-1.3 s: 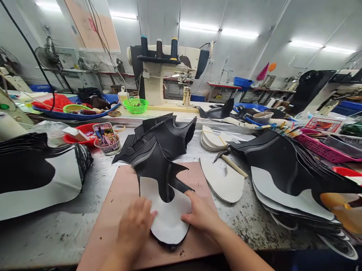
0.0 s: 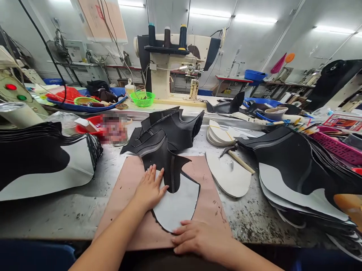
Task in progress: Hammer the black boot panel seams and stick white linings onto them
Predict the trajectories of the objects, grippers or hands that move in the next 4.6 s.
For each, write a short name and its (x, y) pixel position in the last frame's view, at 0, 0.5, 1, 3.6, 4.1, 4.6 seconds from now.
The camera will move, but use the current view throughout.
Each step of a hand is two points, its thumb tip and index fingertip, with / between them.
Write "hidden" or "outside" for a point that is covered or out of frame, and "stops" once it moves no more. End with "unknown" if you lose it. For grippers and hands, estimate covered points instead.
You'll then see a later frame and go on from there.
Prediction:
black boot panel: (167, 164) (167, 164) (167, 164) (279, 146) (280, 158) (280, 158)
white U-shaped lining: (175, 206) (175, 206) (175, 206) (269, 179) (279, 190) (279, 190)
black boot panel: hidden hidden (178, 134) (170, 120) (165, 142) (158, 168)
left hand: (165, 185)/(162, 169) (157, 245)/(168, 235) (162, 245)/(166, 242) (189, 134)/(184, 123) unknown
right hand: (181, 248)/(169, 248) (177, 240)/(176, 241) (176, 209)/(175, 208) (272, 166)/(262, 153) (226, 161)/(220, 161) (166, 193)/(175, 174)

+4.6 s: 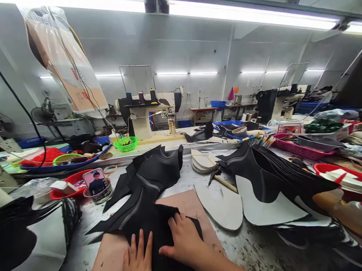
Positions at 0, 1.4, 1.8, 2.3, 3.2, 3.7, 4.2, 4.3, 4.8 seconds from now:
black boot panel: (148, 223) (158, 216) stops
white U-shaped lining: (226, 213) (223, 215) (232, 210) (213, 212) outside outside outside (175, 266) (177, 264)
left hand: (162, 270)/(151, 234) (241, 261)/(226, 229) (249, 259)/(229, 222) (193, 206)/(189, 192) (146, 237)/(144, 240) (147, 235)/(140, 243) outside/(172, 248) outside/(185, 265) (186, 264)/(187, 259)
right hand: (162, 254)/(170, 224) (227, 211)/(224, 214) (228, 176)/(226, 177) outside/(209, 240) outside/(186, 266) outside/(185, 266) (187, 267)/(182, 240) (189, 249)/(186, 229) (194, 231)/(188, 220)

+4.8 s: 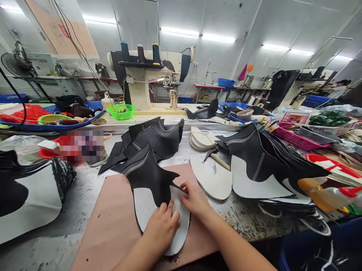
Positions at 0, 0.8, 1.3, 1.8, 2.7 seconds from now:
white U-shaped lining: (167, 222) (164, 233) stops
left hand: (174, 221)/(175, 217) (157, 206)/(151, 188) (160, 266)/(167, 240) outside/(164, 268) (163, 265)/(175, 257)
right hand: (184, 198)/(179, 189) outside/(158, 263) (177, 252)/(176, 258) (175, 263)/(174, 265) (173, 236)/(172, 235)

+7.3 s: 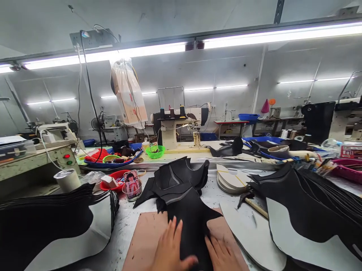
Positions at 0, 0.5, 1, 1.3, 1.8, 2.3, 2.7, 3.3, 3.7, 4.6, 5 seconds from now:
white U-shaped lining: (260, 245) (260, 245) (260, 245) (260, 245) (260, 245) (260, 245) (257, 238) (265, 231) (251, 221) (194, 270) outside
right hand: (203, 265)/(201, 240) (209, 265)/(197, 248) (268, 268)/(266, 260) (269, 264)/(270, 258) (271, 259)/(264, 258) (275, 266)/(269, 256) (263, 243)/(261, 246) (272, 203)/(272, 210) (256, 249)/(245, 241) outside/(205, 257) outside/(206, 255)

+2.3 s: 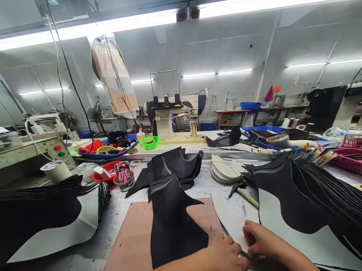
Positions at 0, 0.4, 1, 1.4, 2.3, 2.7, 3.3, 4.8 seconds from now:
white U-shaped lining: (239, 226) (241, 228) (248, 225) (231, 219) (173, 262) (173, 262) (173, 261) outside
left hand: outside/(242, 262) outside/(238, 250) outside/(239, 242) (223, 217)/(226, 209) (160, 220)/(157, 222) (159, 220)/(152, 225) (164, 233)/(166, 219) (179, 258)/(169, 225)
right hand: (255, 253)/(251, 245) (247, 233)/(244, 235) (259, 196)/(258, 202) (234, 246)/(225, 236) (188, 264)/(188, 247) (189, 265)/(189, 244) (191, 262)/(189, 237) (177, 233)/(176, 216)

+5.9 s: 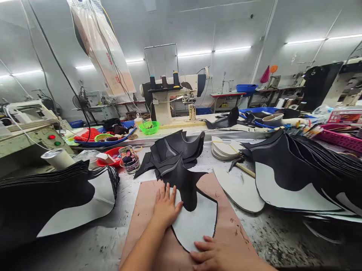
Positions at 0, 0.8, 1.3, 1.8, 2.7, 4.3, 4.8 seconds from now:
black boot panel: (184, 181) (184, 181) (184, 181) (184, 181) (184, 181) (289, 160) (255, 147)
white U-shaped lining: (192, 225) (192, 225) (192, 225) (192, 225) (192, 225) (280, 194) (257, 168)
black boot panel: (184, 146) (184, 146) (184, 146) (184, 146) (184, 146) (184, 146) (171, 137)
left hand: (180, 200)/(175, 186) (192, 257)/(194, 258) outside/(191, 262) outside/(195, 255) (181, 201)/(182, 190) (178, 189)/(178, 180) (160, 152)/(163, 149)
right hand: (204, 270)/(188, 266) (204, 252)/(200, 248) (201, 256)/(200, 248) (204, 245)/(203, 244) outside/(250, 270) (271, 177)/(266, 166) unknown

